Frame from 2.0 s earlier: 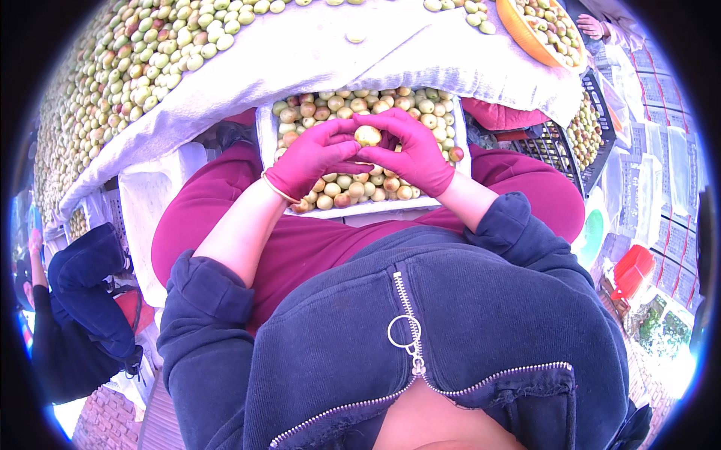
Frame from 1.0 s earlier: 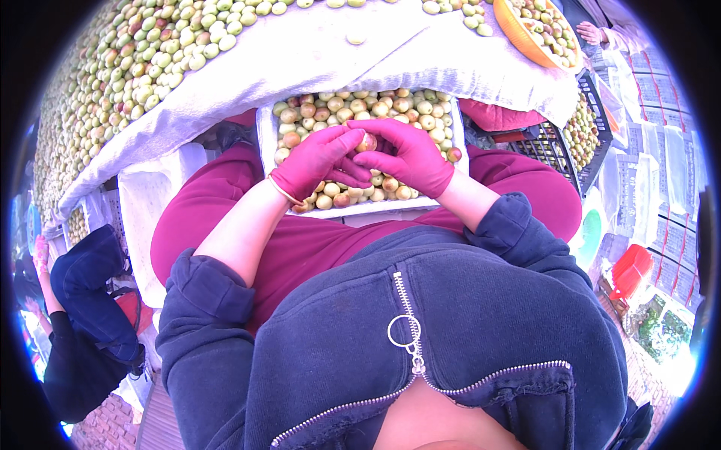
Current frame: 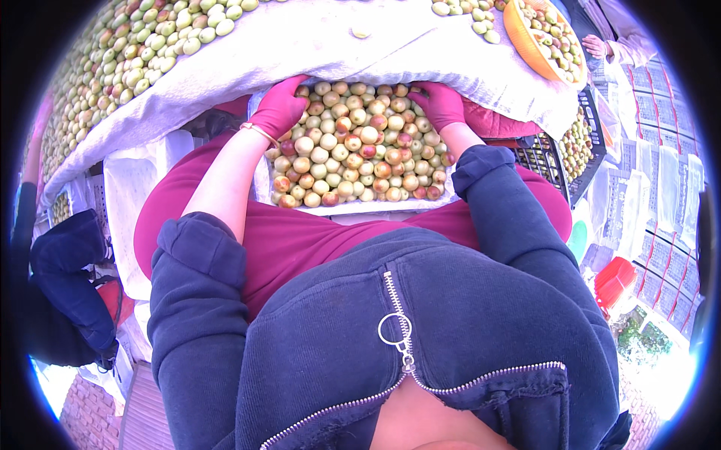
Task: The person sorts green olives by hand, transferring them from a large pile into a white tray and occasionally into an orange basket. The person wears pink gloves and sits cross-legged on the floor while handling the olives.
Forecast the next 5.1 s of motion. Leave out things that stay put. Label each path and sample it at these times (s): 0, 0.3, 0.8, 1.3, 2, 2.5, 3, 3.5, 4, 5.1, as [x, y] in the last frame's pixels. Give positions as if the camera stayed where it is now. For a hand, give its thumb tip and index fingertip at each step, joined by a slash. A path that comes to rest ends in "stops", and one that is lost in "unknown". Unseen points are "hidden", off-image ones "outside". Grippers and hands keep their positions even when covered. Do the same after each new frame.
pale yellow-green olive: hidden hidden hidden hidden [377, 109] [444, 104] hidden hidden hidden hidden
left hand: [303, 101]/[308, 76] [303, 101]/[309, 77] [288, 102]/[300, 80] [298, 99]/[302, 79] [295, 98]/[304, 77] [293, 101]/[304, 76] [291, 102]/[302, 76] [317, 106]/[329, 87] [368, 131]/[378, 119] [293, 120]/[289, 98]
right hand: [410, 95]/[416, 85] [403, 94]/[410, 86] [401, 95]/[398, 86] [392, 111]/[386, 96] [378, 119]/[374, 99] [445, 110]/[440, 95] [445, 133]/[449, 119] [443, 135]/[450, 122] [445, 133]/[449, 118] [440, 140]/[441, 128]

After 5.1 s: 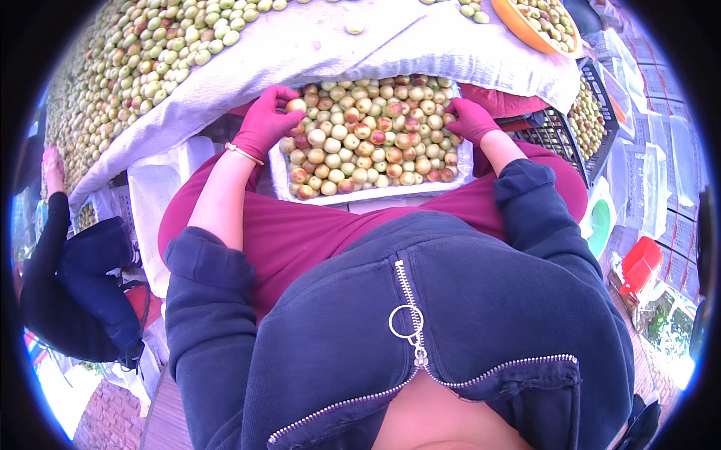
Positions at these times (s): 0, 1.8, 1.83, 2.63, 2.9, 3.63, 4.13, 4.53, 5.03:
left hand: [303, 114]/[297, 96] [305, 100]/[304, 78] stops
right hand: [449, 125]/[449, 113] [421, 88]/[419, 75] [424, 87]/[421, 75] [412, 86]/[413, 74] [424, 90]/[421, 75] [421, 88]/[425, 76] [427, 87]/[434, 75] [428, 80]/[432, 76] [408, 104]/[406, 91]

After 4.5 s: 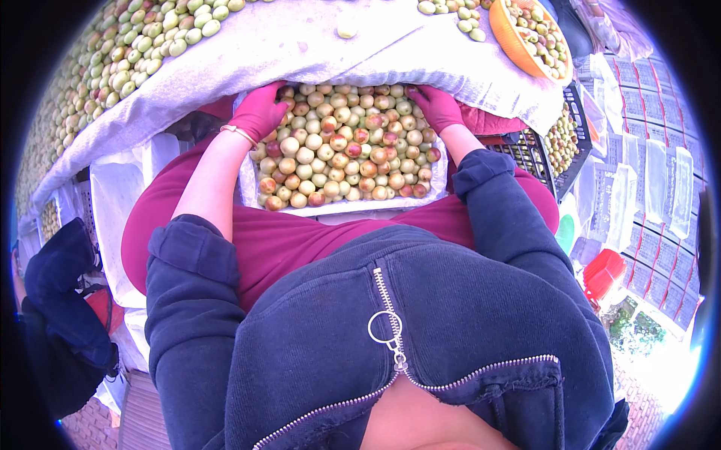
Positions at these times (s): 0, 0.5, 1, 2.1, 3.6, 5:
pale green olive: hidden hidden hidden hidden [406, 125] [375, 141]
left hand: [287, 103]/[287, 84] [282, 102]/[287, 81] [278, 101]/[287, 76] [279, 99]/[293, 83] [277, 98]/[287, 80] [372, 144]/[377, 123]
right hand: [410, 91]/[414, 87] [388, 116]/[387, 101] [413, 107]/[430, 98] [390, 149]/[382, 135] [402, 135]/[398, 122] [388, 143]/[379, 129]

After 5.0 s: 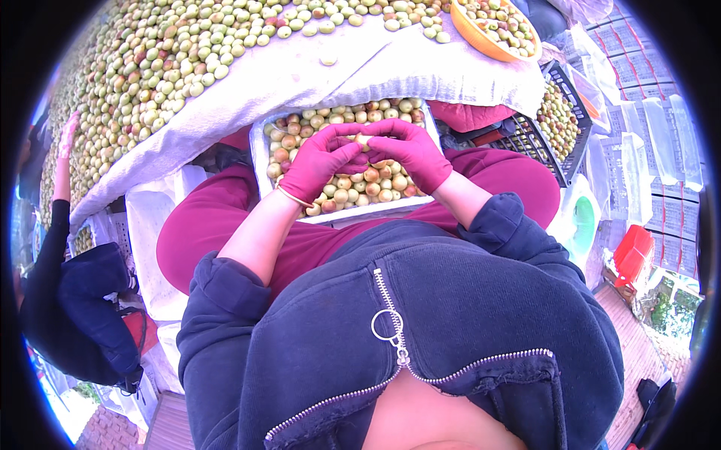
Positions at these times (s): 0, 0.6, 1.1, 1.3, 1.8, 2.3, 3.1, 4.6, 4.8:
left hand: [359, 144]/[363, 128] [363, 156]/[366, 136] [275, 127]/[279, 112] [304, 144]/[311, 125] [290, 128]/[293, 112] [284, 126]/[288, 111] stops
right hand: [373, 141]/[365, 132] [374, 152]/[369, 142] [542, 103]/[531, 92] [412, 149]/[405, 131] [395, 143]/[390, 126] [421, 131]/[421, 119] [431, 127]/[432, 121] [401, 140]/[401, 124] [402, 138]/[404, 124]

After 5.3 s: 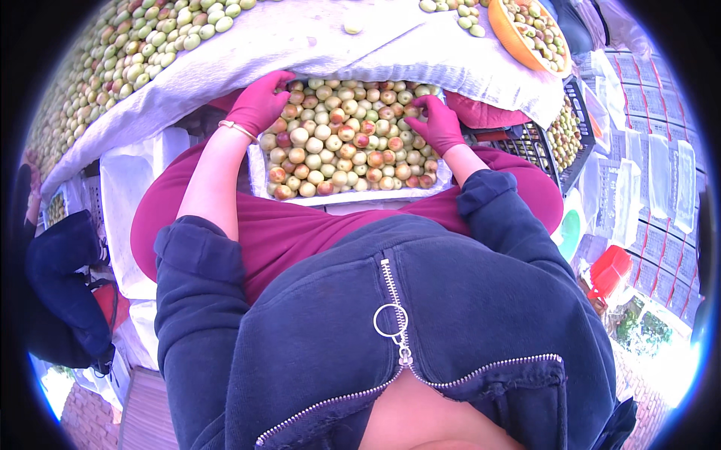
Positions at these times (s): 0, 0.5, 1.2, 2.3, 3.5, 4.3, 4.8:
pale green olive: hidden hidden hidden [300, 134] [319, 107] [278, 92] hidden
left hand: [287, 95]/[291, 79] [268, 90]/[283, 74] [247, 98]/[259, 80] [275, 105]/[268, 100] [307, 105]/[324, 93] [287, 97]/[280, 81] [295, 88]/[297, 83]
right hand: [411, 118]/[416, 108] [349, 125]/[341, 114] [317, 110]/[313, 100] [300, 141]/[293, 129] [323, 100]/[312, 108] [339, 86]/[323, 86] [398, 103]/[381, 96]

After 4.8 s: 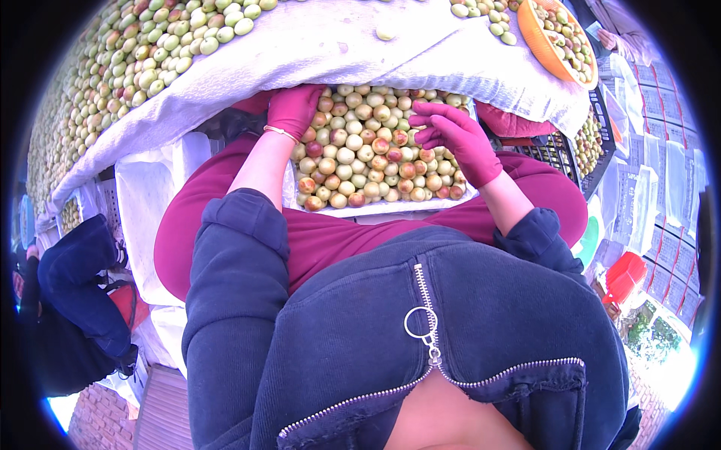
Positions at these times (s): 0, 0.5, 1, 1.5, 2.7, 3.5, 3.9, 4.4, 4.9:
left hand: [321, 93]/[323, 87] [307, 92]/[311, 87] [319, 111]/[333, 93] [342, 104]/[352, 103] [339, 100]/[339, 83] [281, 98]/[291, 85] [257, 120]/[270, 99] [258, 120]/[269, 102] [299, 114]/[293, 102]
right hand: [434, 118]/[416, 108] [368, 123]/[359, 107] [364, 125]/[357, 111] [351, 120]/[350, 99] [378, 124]/[373, 108] [409, 105]/[401, 95] [411, 112]/[402, 100] [380, 111]/[372, 98] [304, 133]/[301, 117]

